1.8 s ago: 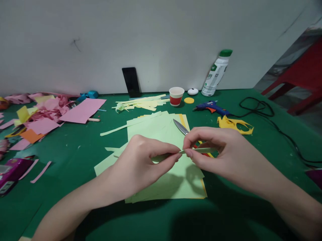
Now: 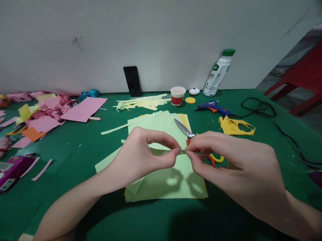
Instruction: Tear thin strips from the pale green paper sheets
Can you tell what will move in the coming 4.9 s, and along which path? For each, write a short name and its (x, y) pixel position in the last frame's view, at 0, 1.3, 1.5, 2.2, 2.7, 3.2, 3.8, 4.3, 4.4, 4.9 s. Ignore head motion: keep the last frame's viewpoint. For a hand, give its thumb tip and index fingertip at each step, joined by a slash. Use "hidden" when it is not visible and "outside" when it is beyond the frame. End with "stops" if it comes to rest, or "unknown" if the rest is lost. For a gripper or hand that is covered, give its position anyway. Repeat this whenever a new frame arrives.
folded pale green paper strip: (177, 153) (166, 146) (174, 141) (186, 141) (195, 122) (202, 142) (184, 142) (167, 153) (165, 151) (173, 155)
left hand: (170, 151)/(181, 155) (172, 146)/(180, 151) (166, 141)/(172, 145) (178, 144)/(176, 153) (168, 137)/(164, 144) (175, 147)/(174, 156) (163, 144)/(162, 152) (184, 157)/(182, 162) (181, 155)/(179, 161) (183, 160)/(179, 159)
right hand: (193, 151)/(190, 162) (189, 146)/(186, 152) (195, 140)/(195, 148) (198, 137)/(203, 141) (244, 104)/(248, 104) (186, 140)/(181, 141) (208, 144)/(211, 147) (187, 155)/(186, 161) (190, 155)/(190, 160) (188, 158)/(187, 161)

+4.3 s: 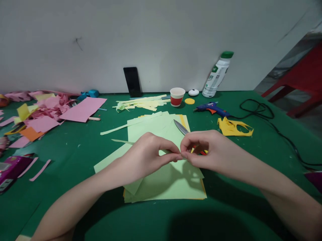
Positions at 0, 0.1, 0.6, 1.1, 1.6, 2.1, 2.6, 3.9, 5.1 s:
folded pale green paper strip: (166, 153) (164, 151) (172, 156) (180, 157) (167, 149) (159, 151) (161, 157) (171, 156) (176, 148)
left hand: (183, 158)/(181, 162) (180, 155)/(178, 162) (181, 161)/(177, 160) (176, 156)/(174, 162) (162, 149)/(162, 155) (175, 155)/(174, 160) (178, 158)/(176, 163) (186, 160)/(181, 170) (179, 154)/(181, 157)
right hand: (186, 156)/(185, 161) (189, 156)/(188, 161) (187, 158)/(185, 162) (198, 160)/(203, 166) (214, 149)/(226, 157) (180, 150)/(176, 157) (183, 159)/(182, 163) (185, 149)/(186, 158) (183, 147)/(184, 153)

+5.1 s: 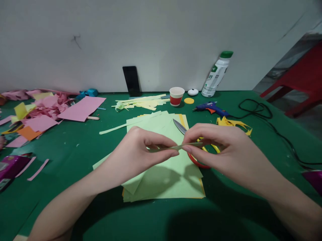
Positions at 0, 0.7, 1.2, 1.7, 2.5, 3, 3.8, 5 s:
folded pale green paper strip: (175, 148) (177, 152) (168, 174) (183, 147) (187, 132) (202, 125) (177, 126) (219, 123)
left hand: (178, 153)/(180, 156) (168, 152)/(175, 158) (177, 142)/(182, 148) (185, 153)/(185, 161) (181, 142)/(181, 151) (175, 145)/(173, 156) (172, 136)/(182, 125) unknown
right hand: (182, 146)/(184, 152) (190, 150)/(195, 161) (193, 147)/(198, 153) (194, 139)/(203, 141) (180, 142)/(182, 141) (243, 92)/(271, 101) (202, 106)/(197, 107) (196, 126)/(194, 123)

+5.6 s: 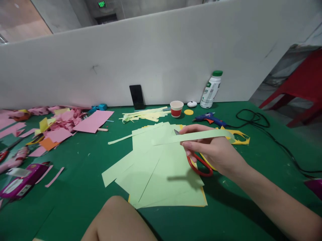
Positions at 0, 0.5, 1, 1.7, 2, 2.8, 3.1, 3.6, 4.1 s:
folded pale green paper strip: (196, 136) (186, 139) (202, 131) (179, 125) (132, 149) (160, 145) (181, 148) (177, 157) (175, 153)
right hand: (182, 143)/(180, 135) (184, 141)/(181, 139) (184, 134)/(183, 137) (203, 117)/(201, 122) (174, 148)/(165, 147) (178, 145)/(166, 151) (174, 157)/(163, 156) (181, 155)/(179, 152) (188, 141)/(188, 147)

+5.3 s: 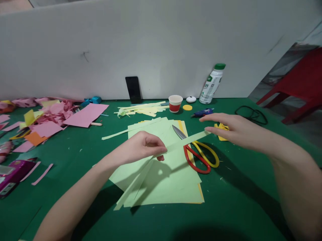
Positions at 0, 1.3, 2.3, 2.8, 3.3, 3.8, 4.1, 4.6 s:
folded pale green paper strip: (168, 148) (196, 157) (192, 155) (196, 158) (214, 157) (203, 158) (202, 152) (201, 156)
left hand: (168, 148)/(165, 158) (173, 159)/(176, 166) (172, 154)/(170, 158) (180, 163)/(180, 166) (175, 159)/(175, 164) (175, 156)/(178, 161) (165, 142)/(165, 144) (173, 152)/(175, 156)
right hand: (203, 127)/(199, 123) (180, 159)/(188, 172) (200, 156)/(199, 163) (184, 158)/(180, 167) (193, 159)/(193, 168) (181, 155)/(181, 164) (186, 147)/(186, 155) (180, 152)/(179, 160)

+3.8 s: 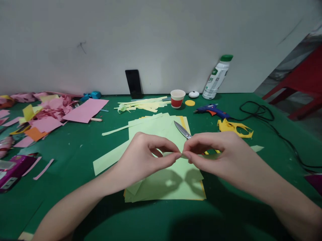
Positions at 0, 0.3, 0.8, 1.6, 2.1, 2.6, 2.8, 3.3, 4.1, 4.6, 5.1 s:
folded pale green paper strip: (211, 156) (209, 150) (209, 154) (204, 154) (194, 148) (181, 161) (183, 157) (195, 154) (189, 158) (180, 163) (185, 161)
left hand: (179, 154)/(183, 159) (169, 138)/(168, 141) (177, 149)/(180, 154) (177, 149)/(178, 155) (156, 134)/(157, 141) (177, 163)/(173, 165) (172, 157)/(170, 164) (178, 157)/(177, 163) (184, 163)/(177, 175) (183, 165)/(179, 178) (174, 160)/(172, 170)
right hand: (186, 153)/(186, 162) (191, 145)/(192, 153) (185, 150)/(183, 158) (181, 150)/(183, 156) (197, 150)/(203, 153) (187, 161)/(187, 165) (191, 157)/(191, 163) (187, 156)/(185, 161) (189, 161)/(186, 165) (189, 164)/(186, 169) (202, 164)/(209, 168)

